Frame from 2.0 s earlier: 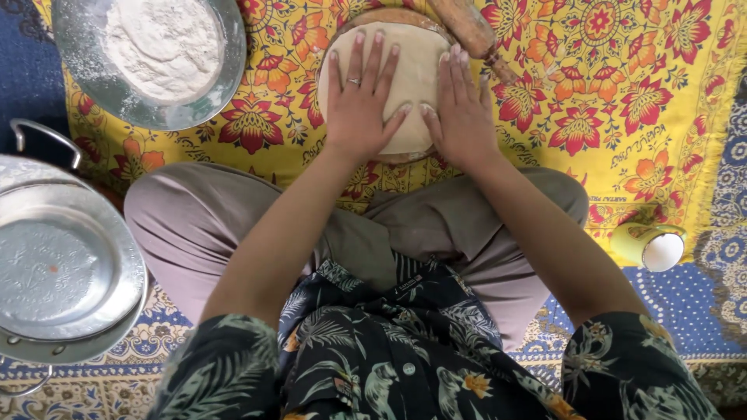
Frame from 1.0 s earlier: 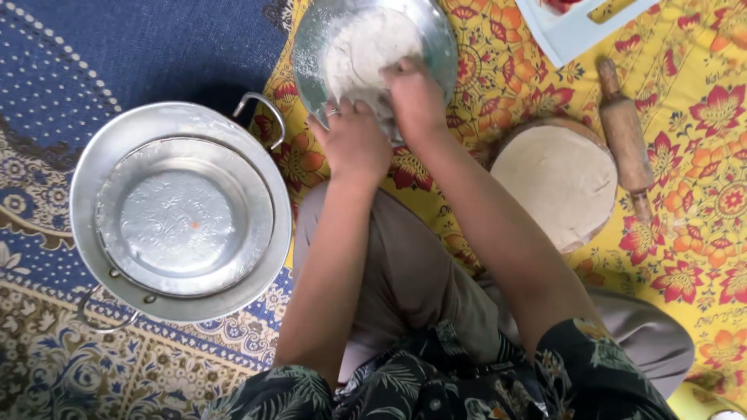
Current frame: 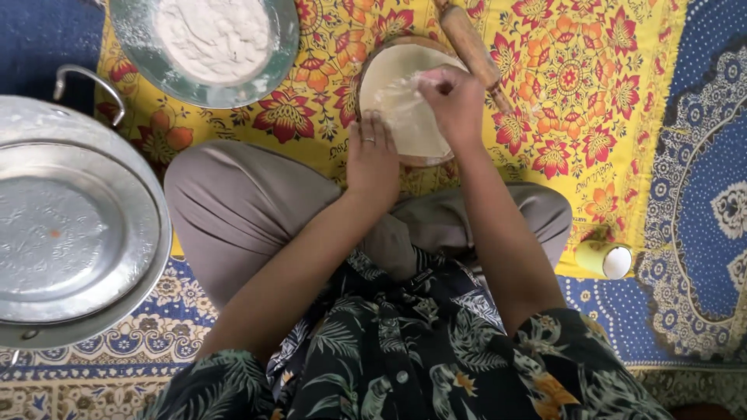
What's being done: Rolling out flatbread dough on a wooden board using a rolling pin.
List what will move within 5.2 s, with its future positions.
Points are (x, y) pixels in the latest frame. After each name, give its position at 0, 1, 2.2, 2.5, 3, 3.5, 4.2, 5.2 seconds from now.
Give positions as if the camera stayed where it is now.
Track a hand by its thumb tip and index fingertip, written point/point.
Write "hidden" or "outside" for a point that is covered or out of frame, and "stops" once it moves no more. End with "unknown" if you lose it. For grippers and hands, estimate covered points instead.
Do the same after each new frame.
flat round dough: (412, 100) (422, 91) (437, 84) (443, 83) (441, 83) (414, 86) (402, 78) (407, 76)
wooden rolling pin: (470, 47) (470, 47) (482, 42) (525, 40) (451, 80) (421, 54) hidden (395, 41)
left hand: (388, 157)/(382, 121) (382, 169)/(378, 126) (459, 100)/(450, 35) (446, 121)/(479, 72) (443, 169)/(462, 136) (432, 175)/(426, 127) (429, 174)/(426, 117) (426, 175)/(424, 127)
right hand: (421, 88)/(424, 83) (413, 74)/(427, 32) (491, 77)/(506, 56) (541, 59)/(535, 52) (503, 61)/(494, 87) (412, 18)/outside unknown

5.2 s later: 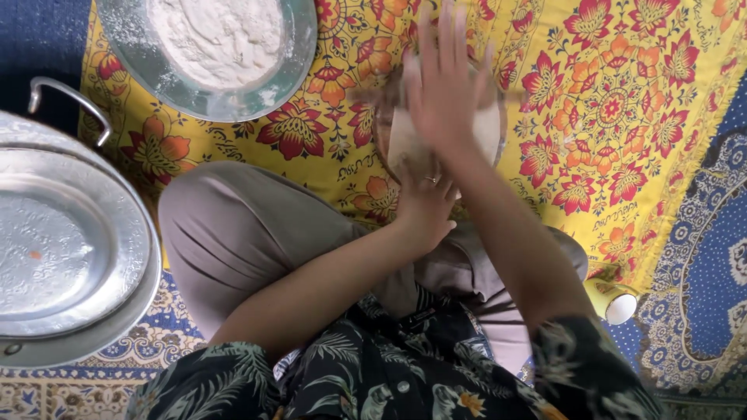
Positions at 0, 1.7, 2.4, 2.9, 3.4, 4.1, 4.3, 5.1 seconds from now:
flat round dough: (444, 126) (447, 133) (451, 132) (460, 141) (465, 140) (459, 138) (457, 140) (487, 152)
wooden rolling pin: (439, 96) (479, 80) (483, 119) (498, 107) (508, 91) (496, 107) (478, 135) (605, 140)
left hand: (447, 228)/(452, 177) (445, 216)/(440, 154) (447, 219)/(445, 160) (445, 221)/(450, 161) (445, 219)/(452, 159) (444, 214)/(448, 156) (443, 215)/(446, 159) (503, 148)/(523, 105)
right hand: (411, 69)/(426, 21) (483, 44)/(492, 42) (477, 116)/(512, 84) (496, 91)/(537, 60) (514, 55)/(558, 32) (483, 96)/(526, 63) (472, 158)/(488, 114) (578, 156)/(626, 148)

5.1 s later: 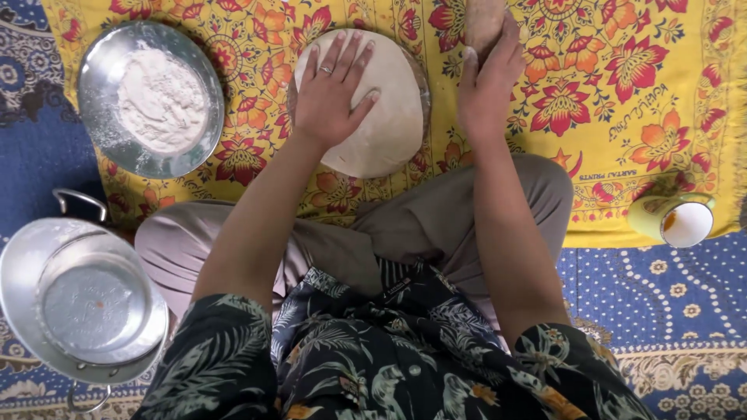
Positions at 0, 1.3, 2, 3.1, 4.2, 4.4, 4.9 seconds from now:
flat round dough: (362, 104) (332, 113) (336, 104) (349, 91) (331, 87) (310, 81) (310, 81)
wooden rolling pin: (484, 21) (491, 39) (423, 49) (423, 49) (423, 49) (336, 60) (281, 77)
left hand: (374, 93)/(368, 43) (272, 105)/(270, 107) (310, 91)/(305, 62) (290, 45)/(281, 55) (264, 120)/(242, 114) (259, 138)/(244, 127) (222, 150)/(249, 144)
right hand: (471, 54)/(510, 14) (477, 51)/(513, 21) (383, 95)/(408, 66) (410, 92)/(434, 70) (424, 88)/(451, 55) (373, 93)/(363, 54) (253, 73)/(262, 34)

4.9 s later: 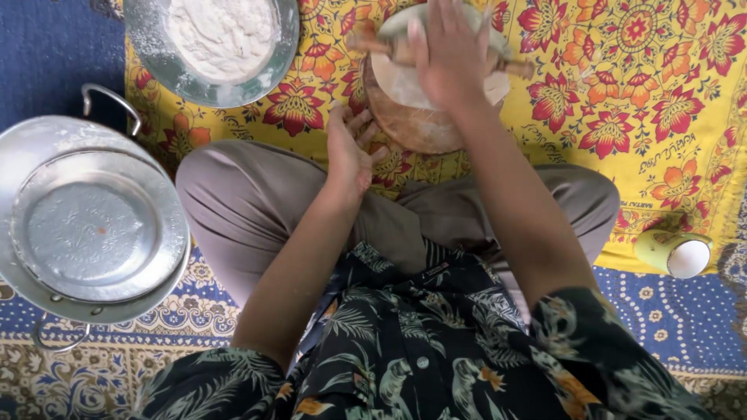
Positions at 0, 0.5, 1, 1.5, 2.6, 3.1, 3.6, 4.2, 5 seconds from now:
flat round dough: (430, 61) (430, 61) (430, 61) (430, 61) (430, 61) (436, 66) (441, 51) (447, 46) (452, 69)
wooden rolling pin: (441, 54) (438, 60) (445, 64) (452, 71) (439, 123) (556, 58) (581, 78) stops
left hand: (340, 107)/(351, 108) (328, 106)/(349, 108) (328, 105)/(350, 106) (335, 97)/(336, 91) (343, 105)/(351, 100) (414, 116)/(420, 103) (424, 94)/(421, 87) (428, 92)/(432, 71) (435, 123)/(436, 116)
right hand: (416, 41)/(434, 4) (422, 49)/(437, 10) (429, 58)/(441, 13) (449, 71)/(456, 24) (449, 145)/(447, 98) (535, 88)/(572, 67) (462, 100)/(467, 88) (456, 102)/(467, 84) (487, 126)/(486, 120)

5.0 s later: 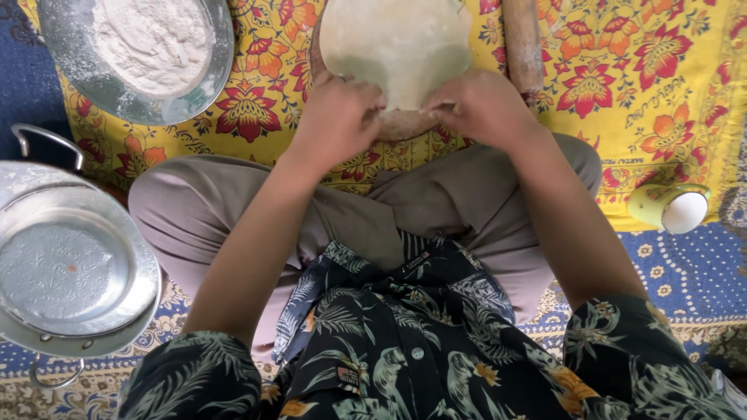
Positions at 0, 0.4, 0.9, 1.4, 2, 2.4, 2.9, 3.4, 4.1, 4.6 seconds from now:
flat round dough: (396, 44) (395, 48) (381, 43) (381, 43) (381, 43) (381, 43) (381, 43) (374, 51) (374, 47) (394, 62)
wooden rolling pin: (523, 42) (519, 21) (422, 31) (358, 93) (356, 87) (347, 104) (355, 100) (506, 19) (510, 45) (510, 45)
left hand: (378, 110)/(377, 102) (419, 151)/(419, 87) (378, 133)/(357, 85) (280, 91)/(270, 71) (255, 77)/(276, 82) (248, 78)/(270, 82) (252, 78)/(284, 80) (309, 16)/(299, 17) (289, 41)/(281, 47) (330, 100)/(303, 87)
right hand: (435, 105)/(433, 98) (502, 61)/(548, 22) (442, 67)/(454, 21) (358, 124)/(364, 64) (347, 108)/(361, 51) (330, 133)/(337, 75) (362, 123)/(352, 72) (492, 54)/(528, 14) (329, 110)/(336, 95) (411, 114)/(414, 103)

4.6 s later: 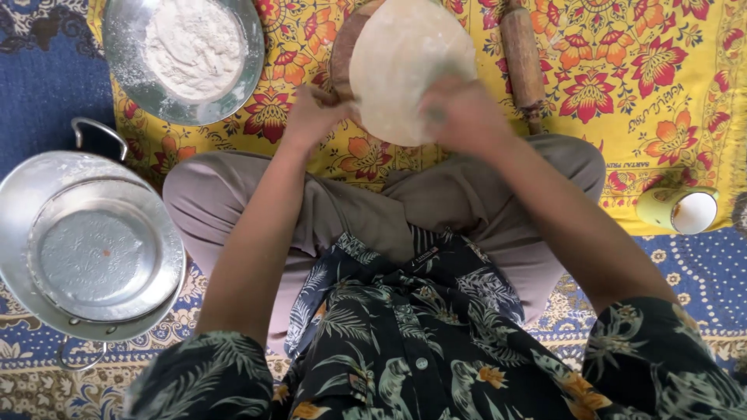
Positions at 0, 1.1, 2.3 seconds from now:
flat round dough: (412, 70) (398, 66) (388, 78)
left hand: (351, 106)/(326, 95) (325, 32)/(315, 23) (336, 99)/(319, 98)
right hand: (428, 115)/(431, 105) (450, 12)/(453, 14) (455, 59)/(476, 41)

